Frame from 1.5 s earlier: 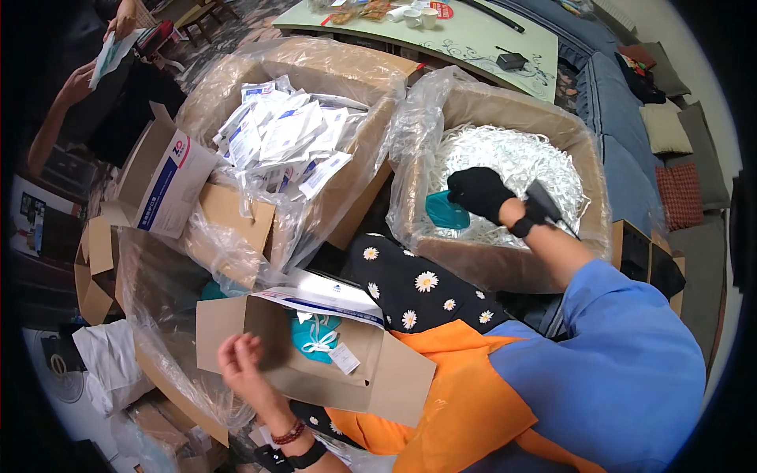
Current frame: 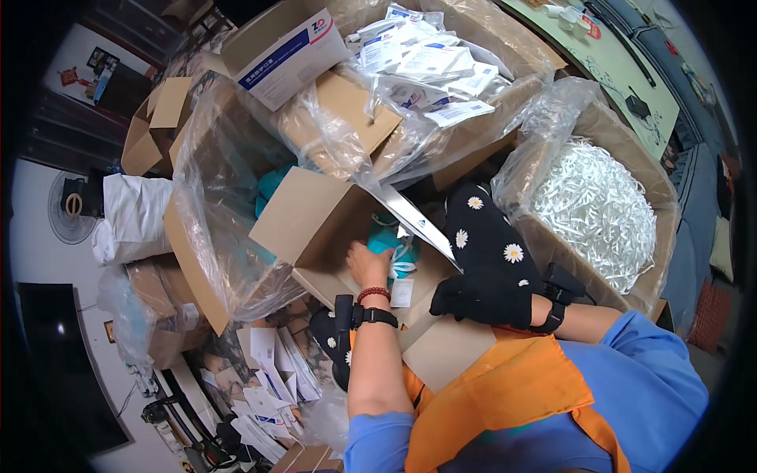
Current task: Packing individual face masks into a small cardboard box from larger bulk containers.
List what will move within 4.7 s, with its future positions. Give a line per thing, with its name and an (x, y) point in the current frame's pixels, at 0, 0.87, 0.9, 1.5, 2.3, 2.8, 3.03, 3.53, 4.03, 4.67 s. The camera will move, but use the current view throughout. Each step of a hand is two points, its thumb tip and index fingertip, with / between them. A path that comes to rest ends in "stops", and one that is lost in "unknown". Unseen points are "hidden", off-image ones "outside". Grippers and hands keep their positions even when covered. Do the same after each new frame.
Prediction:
teal face masks with white straps: (392, 246) (383, 267) (382, 265) (406, 305) (405, 300) (419, 285) (416, 272) (428, 203) (435, 191) (464, 300)
left hand: (389, 252)/(362, 245) (368, 308)/(358, 298) (364, 307)/(354, 298) (396, 319)/(393, 309) (398, 311)/(364, 277) (414, 302)/(415, 292) (422, 301)/(420, 281) (416, 320)/(434, 313) (412, 311)/(432, 313) (417, 321)/(426, 323)
right hand: (446, 309)/(440, 310) (429, 256)/(428, 242) (434, 249)/(435, 236) (420, 306)/(412, 303) (423, 303)/(429, 283) (428, 283)/(433, 267) (428, 278)/(437, 260) (438, 211)/(426, 216) (445, 204)/(433, 205) (440, 306)/(418, 294)

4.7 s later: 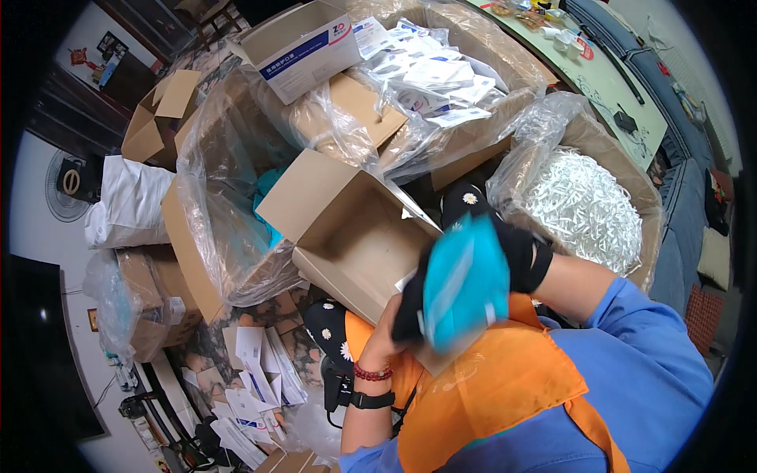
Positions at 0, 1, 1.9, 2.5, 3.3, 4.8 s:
teal face masks with white straps: (466, 281) (521, 359) (552, 369) (533, 114) (396, 267) (290, 325)
left hand: (423, 294)/(431, 299) (468, 392)/(456, 389) (459, 419)/(445, 418) (349, 415)/(351, 416) (318, 348)/(338, 346) (271, 303)/(279, 306)
right hand: (449, 273)/(428, 263) (483, 356)/(476, 357) (510, 281)/(497, 257) (529, 178)/(521, 160) (409, 277)/(405, 281) (451, 347)/(438, 352)

